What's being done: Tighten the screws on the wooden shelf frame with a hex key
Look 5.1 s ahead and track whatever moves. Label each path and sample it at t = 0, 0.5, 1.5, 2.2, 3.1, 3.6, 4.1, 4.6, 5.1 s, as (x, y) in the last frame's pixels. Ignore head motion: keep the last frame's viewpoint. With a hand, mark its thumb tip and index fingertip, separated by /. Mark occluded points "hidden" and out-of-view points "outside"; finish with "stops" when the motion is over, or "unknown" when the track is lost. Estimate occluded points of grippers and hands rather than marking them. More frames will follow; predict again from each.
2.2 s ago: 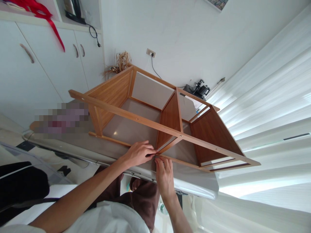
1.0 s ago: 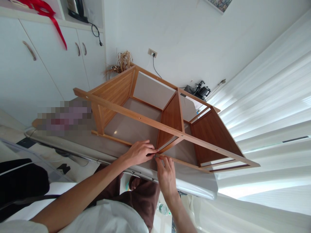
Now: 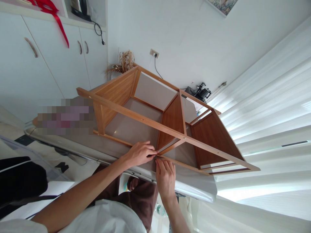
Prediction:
right hand: (159, 163)/(156, 162) (160, 165)/(157, 162) (161, 162)/(163, 161) (159, 161)/(157, 162) (158, 160)/(156, 160) (159, 160)/(163, 157) (158, 160)/(164, 166) stops

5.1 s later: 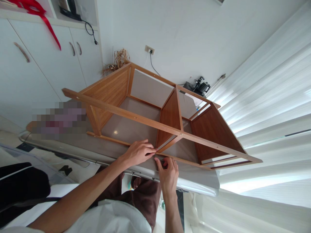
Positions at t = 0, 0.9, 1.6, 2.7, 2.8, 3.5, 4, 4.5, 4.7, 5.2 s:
left hand: (155, 153)/(157, 152) (154, 153)/(157, 152) (154, 153)/(157, 151) (154, 153)/(158, 151) (154, 153)/(158, 151) (153, 153)/(156, 148) stops
right hand: (157, 158)/(163, 163) (157, 158)/(158, 162) (158, 159)/(156, 158) stops

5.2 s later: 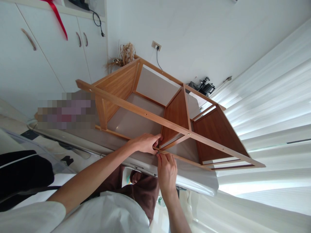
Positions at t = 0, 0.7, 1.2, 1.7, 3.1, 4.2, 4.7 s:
small metal hex key: (159, 153) (159, 153) (162, 155) (169, 157) (159, 154) stops
right hand: (161, 155)/(158, 156) (161, 157)/(158, 156) (163, 160)/(160, 159) (167, 160)/(171, 155) (160, 157)/(158, 154) (162, 155)/(160, 155) (163, 154)/(161, 156)

